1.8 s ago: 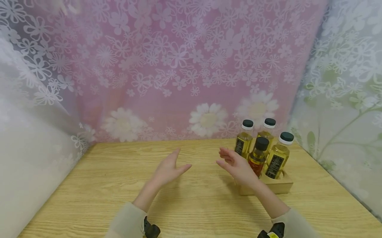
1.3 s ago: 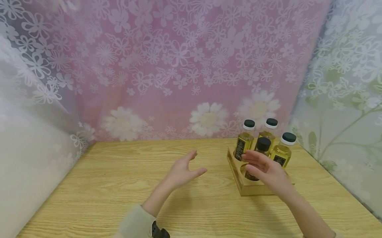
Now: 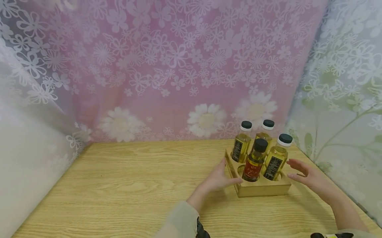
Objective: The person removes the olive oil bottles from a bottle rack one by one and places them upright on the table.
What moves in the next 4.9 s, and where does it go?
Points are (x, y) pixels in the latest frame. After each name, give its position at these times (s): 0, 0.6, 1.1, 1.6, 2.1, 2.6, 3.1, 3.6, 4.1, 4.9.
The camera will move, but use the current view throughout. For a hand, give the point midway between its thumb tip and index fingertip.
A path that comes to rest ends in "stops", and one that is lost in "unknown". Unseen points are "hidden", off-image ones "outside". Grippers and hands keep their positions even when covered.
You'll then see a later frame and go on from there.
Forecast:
wooden four-hole bottle rack: (258, 177) (258, 177) (258, 177) (252, 179) (243, 179) (231, 181) (220, 181) (210, 182) (206, 182) (206, 182)
black-label olive oil bottle: (241, 144) (241, 145) (242, 145) (237, 145) (227, 146) (215, 148) (203, 148) (193, 148) (189, 149) (189, 148)
red-label olive oil bottle: (254, 163) (255, 163) (254, 164) (248, 165) (237, 166) (225, 168) (212, 169) (200, 170) (196, 170) (196, 170)
black-label olive oil bottle: (276, 159) (276, 160) (276, 160) (271, 161) (260, 164) (248, 165) (235, 167) (223, 167) (219, 168) (219, 168)
black-label olive oil bottle: (264, 138) (264, 138) (264, 139) (260, 141) (250, 144) (238, 145) (227, 145) (216, 146) (211, 146) (211, 147)
left hand: (238, 166) (245, 171) (245, 172) (238, 173) (228, 174) (216, 176) (204, 177) (193, 178) (189, 177) (189, 145)
right hand: (293, 165) (282, 175) (278, 174) (275, 176) (267, 177) (255, 178) (245, 179) (234, 180) (230, 180) (230, 177)

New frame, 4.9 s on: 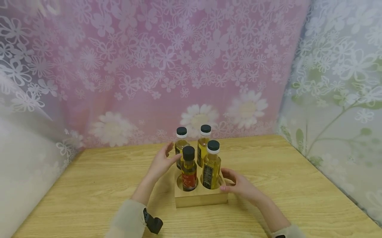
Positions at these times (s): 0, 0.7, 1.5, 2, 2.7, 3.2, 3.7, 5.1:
black-label olive oil bottle: (181, 149) (182, 149) (181, 148) (178, 142) (154, 147) (139, 152) (124, 155) (120, 156)
left hand: (181, 146) (187, 146) (187, 145) (183, 135) (159, 139) (142, 142) (128, 144) (150, 153)

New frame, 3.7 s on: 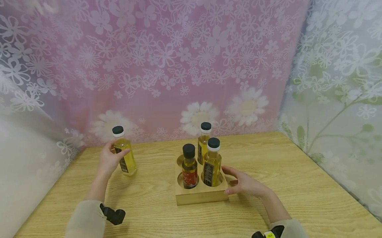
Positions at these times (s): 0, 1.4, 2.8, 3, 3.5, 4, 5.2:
red-label olive oil bottle: (189, 169) (189, 169) (190, 169) (190, 168) (181, 159) (164, 159) (112, 173)
left hand: (128, 143) (150, 151) (196, 167) (197, 165) (188, 153) (171, 153) (120, 167)

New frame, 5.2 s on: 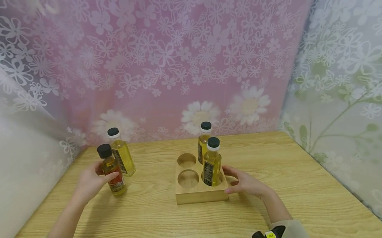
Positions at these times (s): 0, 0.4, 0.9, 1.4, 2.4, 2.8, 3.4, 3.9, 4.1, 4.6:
left hand: (121, 166) (120, 171) (118, 169) (113, 176) (181, 164) (200, 158) (216, 157) (218, 157) (219, 157) (215, 149)

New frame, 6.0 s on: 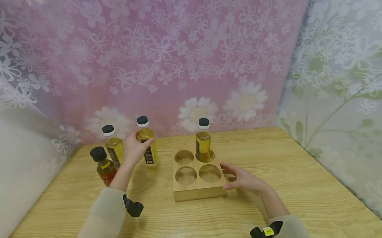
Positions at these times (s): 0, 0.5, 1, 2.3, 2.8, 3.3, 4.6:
left hand: (153, 134) (149, 137) (147, 138) (197, 135) (206, 137) (208, 137) (201, 128)

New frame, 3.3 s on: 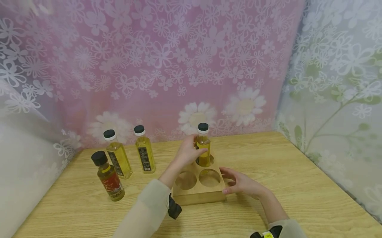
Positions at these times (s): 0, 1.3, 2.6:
black-label olive oil bottle: (203, 147) (196, 140) (149, 161)
left hand: (207, 141) (201, 131) (152, 150)

